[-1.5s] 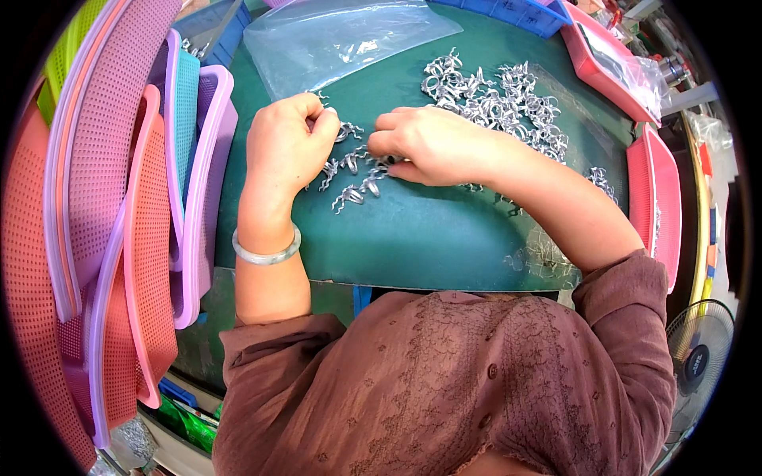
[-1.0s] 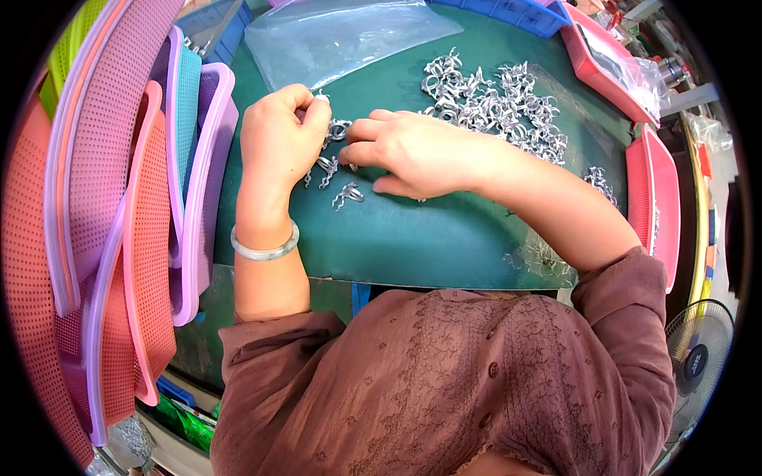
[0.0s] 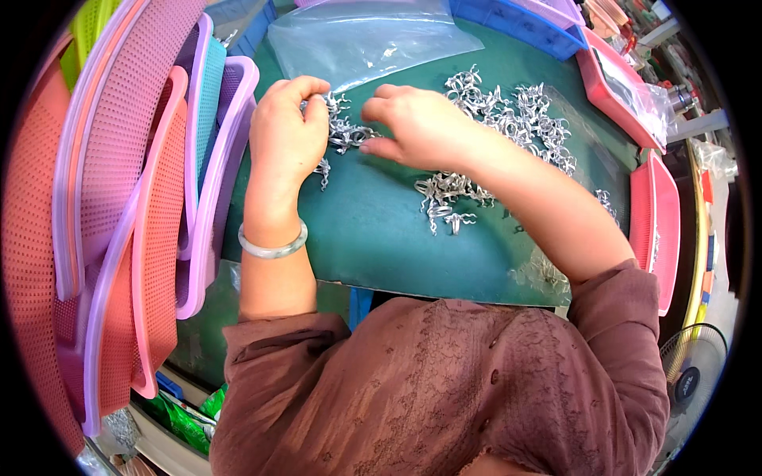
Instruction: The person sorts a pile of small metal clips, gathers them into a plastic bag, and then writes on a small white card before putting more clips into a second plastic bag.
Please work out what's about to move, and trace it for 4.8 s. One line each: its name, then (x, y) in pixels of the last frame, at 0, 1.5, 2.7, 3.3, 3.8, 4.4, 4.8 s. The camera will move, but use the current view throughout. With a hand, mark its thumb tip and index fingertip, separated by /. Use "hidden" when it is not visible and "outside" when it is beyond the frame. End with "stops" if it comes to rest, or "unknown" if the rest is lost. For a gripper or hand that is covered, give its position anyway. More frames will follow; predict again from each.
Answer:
left hand: (321, 101)/(324, 93) (294, 103)/(302, 91) (298, 115)/(311, 107) (317, 123)/(337, 101) (340, 128)/(359, 112) (351, 137)/(363, 125) (315, 123)/(315, 118)
right hand: (380, 151)/(378, 134) (414, 163)/(409, 148) (406, 124)/(391, 108) (381, 152)/(357, 122) (417, 135)/(410, 122) (424, 135)/(416, 121) (402, 150)/(394, 137)

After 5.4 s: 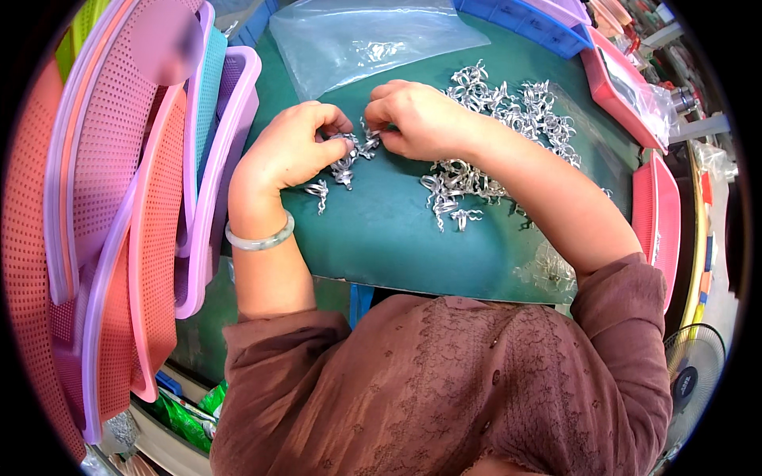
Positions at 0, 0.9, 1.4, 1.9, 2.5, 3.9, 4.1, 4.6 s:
large pile of metal clips: (500, 140) (500, 140) (500, 140) (500, 140) (500, 140) (525, 149) (522, 146) (531, 145)
left hand: (345, 146)/(342, 132) (320, 127)/(345, 103) (322, 122)/(340, 112) (299, 94)/(316, 82) (292, 71)/(307, 66) (448, 191)/(450, 123) (457, 185)/(457, 120) (490, 209)/(503, 147)
right hand: (388, 135)/(380, 129) (403, 141)/(372, 124) (368, 155)/(354, 143) (384, 151)/(351, 140) (328, 203)/(303, 184) (516, 216)/(529, 168) (514, 220)/(525, 174) (521, 229)/(533, 185)

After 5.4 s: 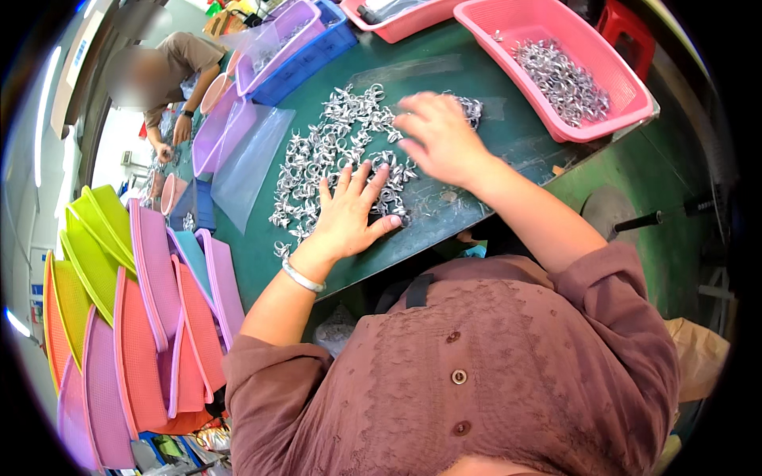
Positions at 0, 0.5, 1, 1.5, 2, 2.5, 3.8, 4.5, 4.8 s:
clear plastic bag: (248, 161) (248, 161) (248, 161) (248, 161) (248, 161) (248, 161) (245, 183) (245, 177) (248, 176)
large pile of metal clips: (336, 161) (334, 162) (332, 166) (333, 168) (332, 169) (325, 175) stops
small bunch of metal clips: (469, 111) (443, 120) (436, 121) (441, 121) (442, 127) (428, 127) (399, 162) (400, 156) (401, 155)
left hand: (397, 223)/(382, 169) (394, 239)/(379, 184) (378, 242)/(359, 197) (361, 255)/(340, 210) (351, 254)/(324, 212) (278, 146)/(256, 133) (261, 197)/(253, 192) (280, 153)/(254, 156) (289, 153)/(276, 165)
right hand: (403, 145)/(399, 122) (439, 162)/(428, 128) (446, 157)/(431, 132) (451, 136)/(438, 114) (444, 161)/(431, 119) (425, 181)/(407, 119) (400, 178)/(387, 153) (399, 170)/(391, 147) (398, 174)/(387, 147)

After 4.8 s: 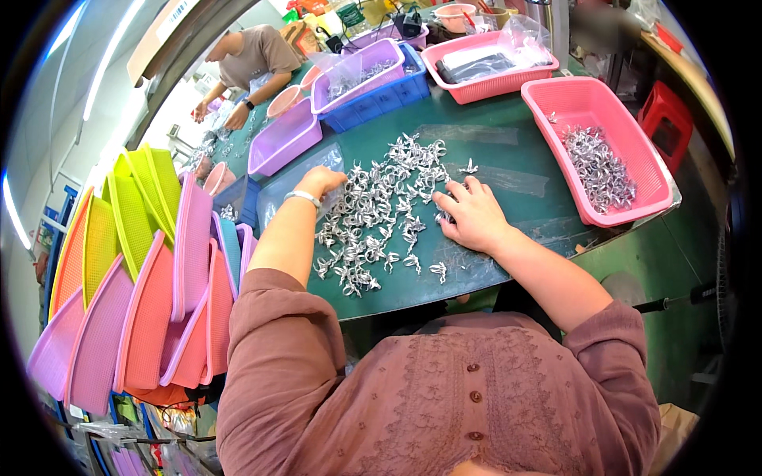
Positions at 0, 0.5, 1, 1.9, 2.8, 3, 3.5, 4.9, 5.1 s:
clear plastic bag: (300, 188) (298, 194) (289, 198) (267, 208) (278, 205) (279, 205) (275, 207) (266, 212) (268, 213)
large pile of metal clips: (375, 205) (375, 205) (375, 205) (375, 205) (374, 221) (373, 221) (375, 217) (359, 223) (359, 223)
small bunch of metal clips: (450, 208) (450, 212) (457, 194) (297, 192) (293, 204) (294, 203) (291, 204) hidden hidden
left hand: (345, 178)/(330, 186) (327, 189)/(323, 193) (298, 197)/(294, 194) (291, 209)/(290, 205) stops
right hand: (442, 224)/(439, 198) (444, 224)/(438, 202) (451, 211)/(444, 191) (282, 172)/(295, 173) (390, 236)/(371, 214) (388, 233)/(370, 212) (392, 228)/(371, 215) (300, 196)/(298, 184) (331, 178)/(331, 162)

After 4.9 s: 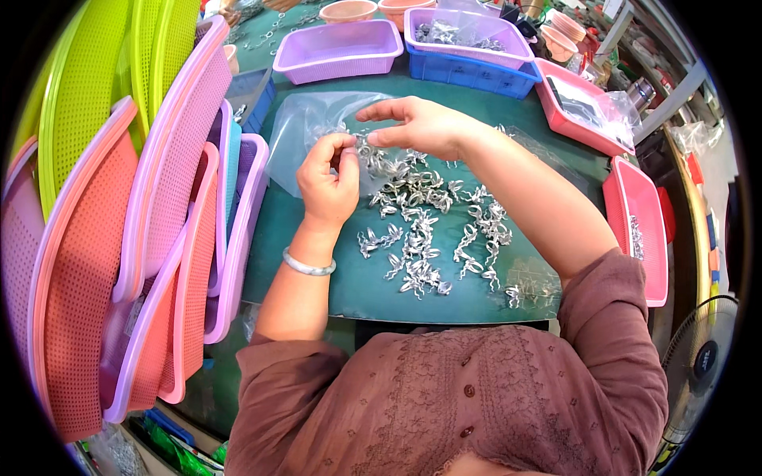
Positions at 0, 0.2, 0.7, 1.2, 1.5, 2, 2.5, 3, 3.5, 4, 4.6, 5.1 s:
clear plastic bag: (331, 140) (334, 142) (332, 144) (351, 143) (353, 141) (347, 143) (343, 143) (351, 140) (350, 140) (348, 141) (347, 141) (341, 147)
large pile of metal clips: (435, 205) (435, 205) (451, 219) (469, 219) (469, 217) (472, 216) (471, 233) (503, 206) (505, 230) (509, 240) (517, 259) (517, 259)
left hand: (349, 150)/(351, 142) (346, 149)/(348, 142) (311, 143)/(310, 133) (326, 147)/(328, 137) (335, 148)/(337, 139) (351, 149)/(354, 141) (346, 147)/(349, 140) (351, 151)/(354, 142) (353, 153)/(356, 145) (354, 152)/(357, 145) (357, 151)/(360, 143) (342, 148)/(345, 140)
right hand: (373, 137)/(362, 117) (417, 132)/(413, 111) (399, 248)/(380, 179) (421, 250)/(401, 213) (423, 257)/(406, 211) (439, 218)/(428, 189) (332, 109)/(342, 108) (478, 179)/(476, 140) (473, 242)/(471, 192) (492, 241)/(470, 199) (485, 200)/(472, 173) (390, 146)/(383, 123)

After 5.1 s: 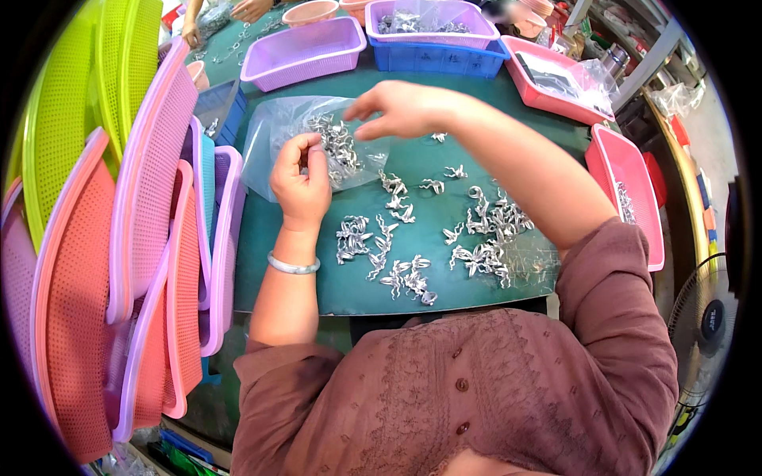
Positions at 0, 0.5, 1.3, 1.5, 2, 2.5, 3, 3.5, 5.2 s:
large pile of metal clips: (488, 228) (488, 228) (488, 228) (488, 228) (492, 234) (483, 213) (486, 195) (341, 139) (329, 146)
left hand: (316, 146)/(318, 138) (323, 148)/(325, 137) (324, 146)/(327, 139) (320, 147)/(322, 139) (325, 148)/(329, 138) (329, 149)/(331, 140) (330, 148)/(333, 139) (318, 145)/(320, 136) (331, 148)/(334, 139)
right hand: (363, 139)/(355, 117) (402, 234)/(382, 189) (354, 158)/(349, 126) (395, 166)/(382, 122) (468, 258)/(459, 222) (470, 229)/(459, 192) (478, 207)/(469, 185) (337, 138)/(333, 115) (423, 214)/(424, 185)

